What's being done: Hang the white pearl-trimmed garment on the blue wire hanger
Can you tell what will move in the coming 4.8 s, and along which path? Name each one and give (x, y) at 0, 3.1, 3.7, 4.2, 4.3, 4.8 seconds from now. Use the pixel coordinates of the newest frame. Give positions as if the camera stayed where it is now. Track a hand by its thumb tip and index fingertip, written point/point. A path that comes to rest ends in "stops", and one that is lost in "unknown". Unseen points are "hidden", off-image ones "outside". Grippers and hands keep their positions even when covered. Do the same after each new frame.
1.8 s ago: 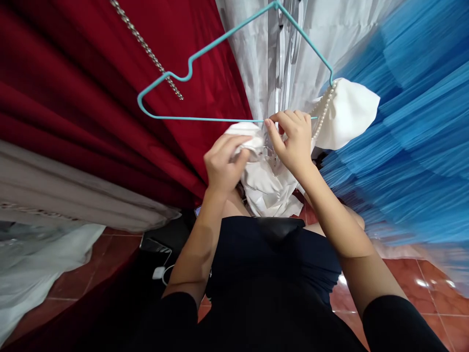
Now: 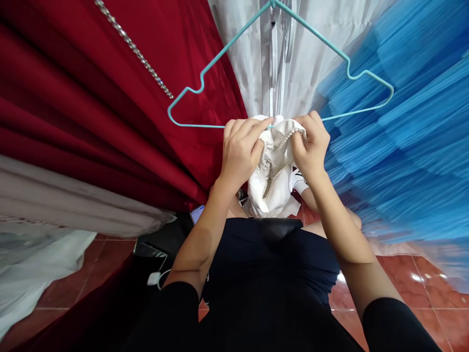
blue wire hanger: (277, 72) (276, 77) (271, 75) (271, 76) (266, 76) (275, 76)
white pearl-trimmed garment: (274, 168) (265, 176) (264, 172) (255, 167) (253, 169) (278, 176)
left hand: (260, 137)/(272, 123) (258, 131)/(277, 126) (220, 114)/(203, 83) (127, 90)/(113, 80) (154, 116)/(145, 109) (256, 134)/(262, 124)
right hand: (296, 125)/(287, 128) (333, 86)/(326, 62) (275, 124)/(275, 130) (273, 122)/(277, 130) (270, 123)/(274, 130) (277, 128)/(276, 125)

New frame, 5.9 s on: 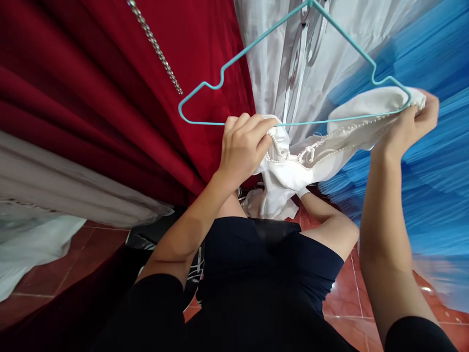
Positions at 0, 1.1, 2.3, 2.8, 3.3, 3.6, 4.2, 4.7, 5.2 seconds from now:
white pearl-trimmed garment: (292, 172) (278, 176) (263, 184) (267, 184) (275, 182) (279, 182) (283, 169) (283, 172) (280, 179)
left hand: (268, 133)/(278, 125) (238, 150)/(247, 141) (190, 85)/(211, 64) (210, 82)/(225, 59) (285, 123)/(290, 126) (280, 125)/(284, 129) (277, 130)/(284, 133) stops
right hand: (413, 106)/(408, 95) (297, 125)/(289, 120) (297, 123)/(285, 121) (297, 124)/(286, 123) (299, 127)/(291, 117) (369, 134)/(377, 117) (428, 85)/(452, 61) (422, 87)/(427, 65) (366, 96)/(364, 59)

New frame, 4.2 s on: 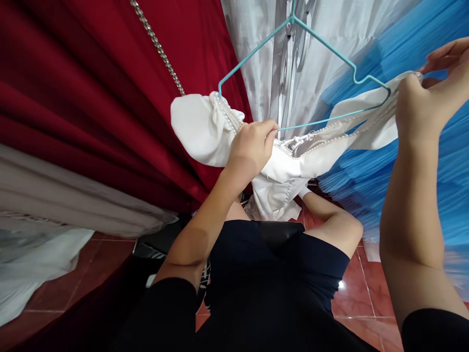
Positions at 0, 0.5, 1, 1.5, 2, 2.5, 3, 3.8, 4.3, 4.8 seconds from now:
white pearl-trimmed garment: (282, 170) (283, 173) (278, 179) (280, 184) (275, 175) (281, 180) (287, 180) (287, 182) (273, 176) (263, 182)
left hand: (273, 133)/(280, 136) (274, 132)/(280, 137) (274, 132)/(278, 136) (277, 137)/(285, 133) (197, 92)/(203, 85) (239, 146)/(245, 142) (264, 138)/(271, 132) (265, 137)/(276, 126) (244, 155)/(243, 140) (196, 94)/(175, 90)
right hand: (412, 83)/(430, 61) (406, 86)/(408, 65) (353, 97)/(347, 65) (281, 129)/(284, 134) (284, 128)/(285, 133) (277, 125)/(278, 133) (335, 104)/(355, 64) (347, 139)/(349, 122) (310, 132)/(299, 123) (310, 130)/(302, 129)

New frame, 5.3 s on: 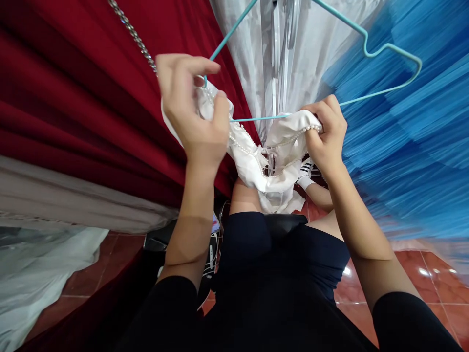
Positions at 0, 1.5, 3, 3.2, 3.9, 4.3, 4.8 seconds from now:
blue wire hanger: (287, 65) (283, 64) (268, 65) (268, 67) (267, 63) (277, 62) (278, 62)
white pearl-trimmed garment: (268, 178) (275, 169) (266, 170) (277, 171) (284, 168) (288, 167) (275, 163)
left hand: (223, 93)/(228, 75) (263, 123)/(276, 126) (197, 135)/(197, 129) (246, 128)/(253, 123) (248, 127)/(264, 118) (250, 128)/(267, 116) (254, 133)/(269, 114)
right hand: (306, 118)/(296, 117) (386, 34)/(400, 17) (264, 117)/(268, 119) (268, 120)/(268, 120) (392, 52)/(375, 31) (413, 97)/(408, 93) (300, 120)/(290, 113)

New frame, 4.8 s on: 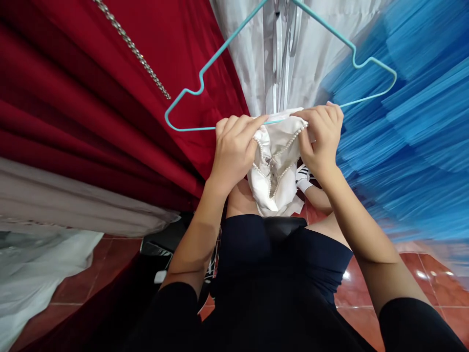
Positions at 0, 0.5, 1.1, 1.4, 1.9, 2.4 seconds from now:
white pearl-trimmed garment: (276, 166) (262, 180) (261, 177) (270, 177) (274, 174) (279, 171)
left hand: (255, 136)/(271, 118) (195, 136)/(193, 138) (187, 76)/(194, 63) (270, 122)/(283, 121) (262, 131)/(278, 130) (263, 130)/(279, 130)

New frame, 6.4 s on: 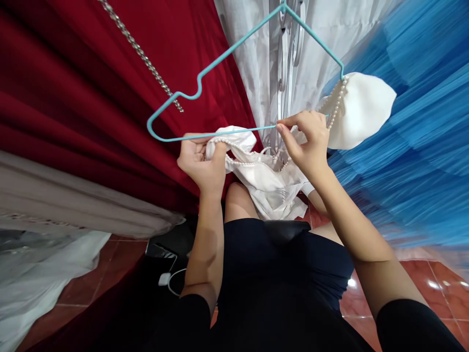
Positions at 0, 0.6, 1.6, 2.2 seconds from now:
white pearl-trimmed garment: (271, 176) (288, 175) (290, 171) (283, 170)
left hand: (218, 140)/(211, 138) (273, 139)/(280, 126) (255, 133)/(271, 128) (279, 148)/(287, 128)
right hand: (279, 125)/(277, 128) (301, 134)/(294, 118) (389, 103)/(378, 97) (303, 128)/(295, 129)

